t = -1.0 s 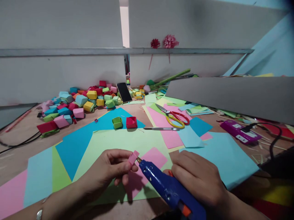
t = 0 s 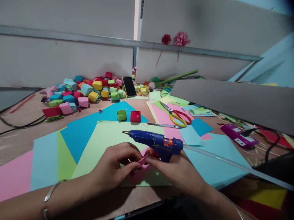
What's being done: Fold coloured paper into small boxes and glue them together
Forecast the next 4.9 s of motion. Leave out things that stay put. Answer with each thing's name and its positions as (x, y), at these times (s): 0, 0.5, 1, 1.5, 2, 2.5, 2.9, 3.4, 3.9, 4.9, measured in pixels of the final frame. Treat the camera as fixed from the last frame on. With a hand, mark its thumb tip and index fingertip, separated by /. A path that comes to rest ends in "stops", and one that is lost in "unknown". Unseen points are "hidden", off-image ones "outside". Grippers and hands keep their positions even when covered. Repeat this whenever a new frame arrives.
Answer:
blue hot glue gun: (157, 143) (170, 134) (188, 124) (203, 116) stops
small folded pink paper piece: (143, 159) (143, 158) (136, 139) (136, 148) (139, 145) (136, 148) (138, 149) (138, 150) (136, 150) (136, 140)
left hand: (144, 162)/(145, 164) (144, 163)/(138, 168) (137, 143)/(133, 143) (135, 146)/(136, 145) (136, 152)/(140, 150) (138, 150)/(137, 149) (139, 152)/(136, 152) (135, 150)/(135, 154) (136, 149)/(135, 151) (135, 142)/(133, 143)
right hand: (148, 157)/(147, 161) (161, 148)/(159, 143) unknown

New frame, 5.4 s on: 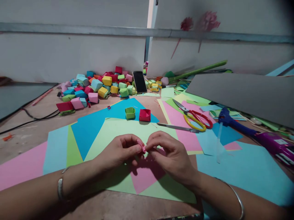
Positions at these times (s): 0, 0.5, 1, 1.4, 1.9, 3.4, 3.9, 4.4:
small folded pink paper piece: (143, 149) (142, 149) (142, 146) (145, 145) (144, 147) (146, 155) (144, 153) (144, 157)
left hand: (145, 147)/(144, 148) (146, 150)/(142, 151) (146, 151)/(142, 148) (148, 148)/(144, 148) (145, 152)/(141, 151) (145, 157)/(145, 161) (143, 154)/(142, 159) (144, 158)/(142, 157)
right hand: (151, 149)/(146, 152) (150, 151)/(146, 154) (148, 148)/(145, 150) (145, 144)/(145, 148) (143, 144)/(146, 148) (151, 150)/(147, 153) (151, 154)/(143, 153) (146, 161)/(146, 154)

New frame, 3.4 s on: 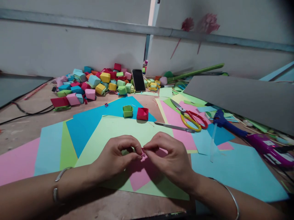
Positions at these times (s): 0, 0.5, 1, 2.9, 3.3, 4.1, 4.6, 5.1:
blue hot glue gun: (225, 122) (225, 122) (225, 122) (225, 122) (225, 122) (225, 122) (235, 113) (181, 146)
small folded pink paper piece: (143, 153) (141, 151) (141, 155) (138, 135) (136, 138) (134, 134) stops
left hand: (142, 155)/(141, 159) (140, 152)/(139, 157) (141, 156)/(139, 155) (139, 140)/(134, 138) (137, 142)/(134, 141) (139, 141)/(134, 140) (138, 139)/(134, 138) (137, 135)/(136, 133)
right hand: (147, 149)/(144, 152) (148, 152)/(139, 152) (142, 159)/(142, 152) outside (141, 139)/(137, 139) (252, 122)/(255, 111) (233, 121)/(236, 113) (181, 162)/(170, 153)

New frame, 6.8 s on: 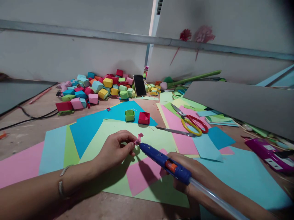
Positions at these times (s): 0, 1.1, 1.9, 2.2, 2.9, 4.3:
blue hot glue gun: (167, 164) (213, 125) (225, 128) stops
small folded pink paper piece: (139, 139) (133, 132) (133, 137) (136, 138) (132, 132) (134, 135)
small green paper box: (130, 116) (130, 116) (130, 116) (130, 116) (136, 112) (141, 136)
left hand: (139, 142)/(138, 145) (136, 137)/(135, 137) (138, 137)/(136, 140) (138, 140)/(139, 144) (133, 132)/(134, 136) (130, 140)/(138, 140)
right hand: (167, 177)/(168, 176) (202, 122)/(192, 116) (141, 139)/(134, 136) (145, 138)/(136, 139) (137, 118)/(135, 120) (144, 143)/(136, 141)

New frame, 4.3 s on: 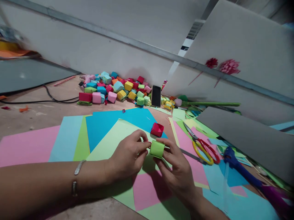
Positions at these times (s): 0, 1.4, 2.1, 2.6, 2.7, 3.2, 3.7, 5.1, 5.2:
small green paper box: (157, 149) (156, 148) (150, 149) (138, 133) stops
pink paper rectangle: (154, 188) (154, 188) (154, 188) (154, 188) (160, 190) (152, 180) (159, 159) (145, 175) (146, 175)
left hand: (145, 149)/(152, 152) (151, 152)/(155, 150) (147, 151)/(145, 140) (138, 136)/(141, 123) (141, 133)/(146, 119) (137, 177)/(138, 173) (143, 152)/(139, 156) (126, 168)/(124, 179) (129, 167)/(126, 178)
right hand: (159, 157)/(152, 152) (159, 159)/(155, 153) (161, 166)/(159, 151) (203, 184)/(196, 187) (189, 181)/(181, 180) (174, 178)/(166, 170) (182, 168)/(174, 169) (164, 175)/(164, 181) (164, 175)/(165, 180)

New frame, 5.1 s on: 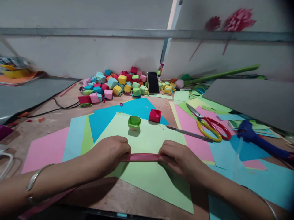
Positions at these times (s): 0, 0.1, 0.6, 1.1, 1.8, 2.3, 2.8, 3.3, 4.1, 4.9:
pink paper rectangle: (144, 158) (144, 157) (145, 159) (147, 160) (148, 161) (147, 162) (148, 162) (149, 162) (146, 164) (145, 164)
left hand: (125, 153)/(124, 162) (126, 152)/(125, 161) (129, 154)/(130, 161) (136, 157)/(134, 161) (134, 155)/(134, 161) (132, 166)/(135, 168) (132, 168)/(133, 170) (135, 171)/(132, 173) (130, 174)/(129, 175) (128, 174)/(136, 160)
right hand: (161, 156)/(162, 160) (161, 156)/(162, 160) (163, 156)/(162, 161) (158, 156)/(161, 159) (164, 154)/(166, 162) (160, 164)/(165, 172) (164, 175)/(160, 172) (169, 179)/(161, 170) (174, 181)/(161, 170) (163, 160)/(162, 162)

